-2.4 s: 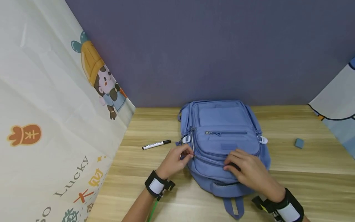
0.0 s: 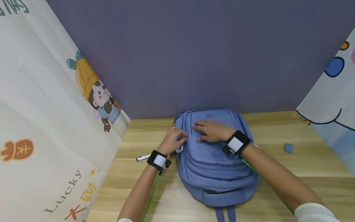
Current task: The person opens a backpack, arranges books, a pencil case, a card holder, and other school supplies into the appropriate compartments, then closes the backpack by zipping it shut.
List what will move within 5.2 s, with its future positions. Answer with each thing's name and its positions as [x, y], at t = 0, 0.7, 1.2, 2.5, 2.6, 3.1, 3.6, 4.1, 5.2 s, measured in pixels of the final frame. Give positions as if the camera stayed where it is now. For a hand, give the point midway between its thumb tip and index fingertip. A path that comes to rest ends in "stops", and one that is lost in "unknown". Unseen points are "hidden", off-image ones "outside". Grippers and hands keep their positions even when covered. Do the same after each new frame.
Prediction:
left hand: [188, 138] [187, 147] [188, 155] [191, 163] [193, 163] [199, 159] [198, 158] [198, 156] [197, 154]
right hand: [197, 134] [196, 134] [196, 134] [196, 155] [197, 167] [202, 163] [217, 166] [237, 164] [261, 154]

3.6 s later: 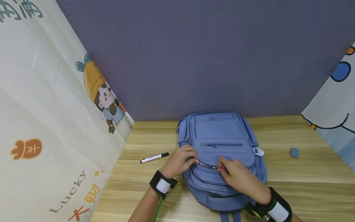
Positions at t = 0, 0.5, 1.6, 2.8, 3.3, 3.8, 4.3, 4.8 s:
blue backpack: [222, 158] [222, 158] [222, 157] [225, 151] [226, 149] [227, 150] [226, 151] [224, 154]
small teal eraser: [295, 152] [295, 152] [295, 152] [295, 152] [294, 146] [294, 142] [293, 138] [255, 125]
left hand: [201, 163] [201, 162] [200, 159] [204, 155] [205, 147] [203, 119] [200, 109] [199, 111]
right hand: [220, 172] [240, 171] [264, 162] [256, 135] [273, 138] [289, 143] [294, 140] [252, 129]

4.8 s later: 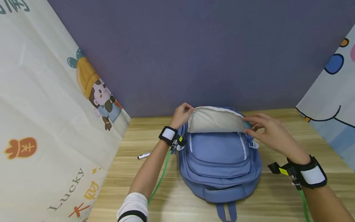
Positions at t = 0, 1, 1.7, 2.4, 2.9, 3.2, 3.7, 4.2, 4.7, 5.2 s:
white marker with black cap: [146, 155] [146, 155] [146, 155] [146, 155] [156, 151] [156, 151] [159, 135] [217, 147] [219, 153] [219, 160]
small teal eraser: [248, 125] [211, 143] [212, 140] [212, 140] [212, 140] [212, 140] [212, 140] hidden hidden hidden
left hand: [195, 109] [195, 111] [197, 119] [161, 128] [159, 151] [158, 152] [160, 137] [214, 147] [221, 157] [209, 143]
right hand: [246, 128] [209, 143] [220, 123] [222, 122] [222, 122] [222, 122] [222, 122] [223, 126] [223, 128] [223, 146]

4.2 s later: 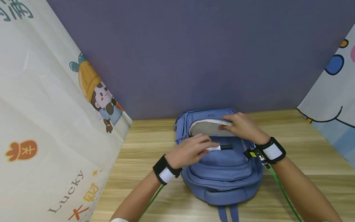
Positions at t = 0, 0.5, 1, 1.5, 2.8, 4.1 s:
white marker with black cap: [216, 148] [220, 155] [219, 162] hidden hidden hidden
left hand: [214, 148] [222, 158] [209, 144] [215, 151] unknown
right hand: [223, 128] [223, 130] [223, 147] [231, 159] [255, 147] [238, 172]

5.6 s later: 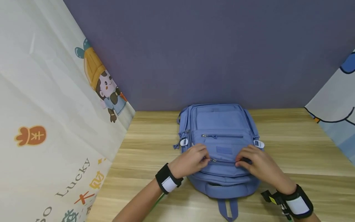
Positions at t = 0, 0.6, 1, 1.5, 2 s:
blue backpack: [222, 148] [225, 145] [228, 141] [231, 129] [232, 123]
left hand: [210, 161] [197, 151] [194, 141] [196, 121] [197, 114]
right hand: [239, 166] [243, 162] [246, 158] [251, 143] [251, 137]

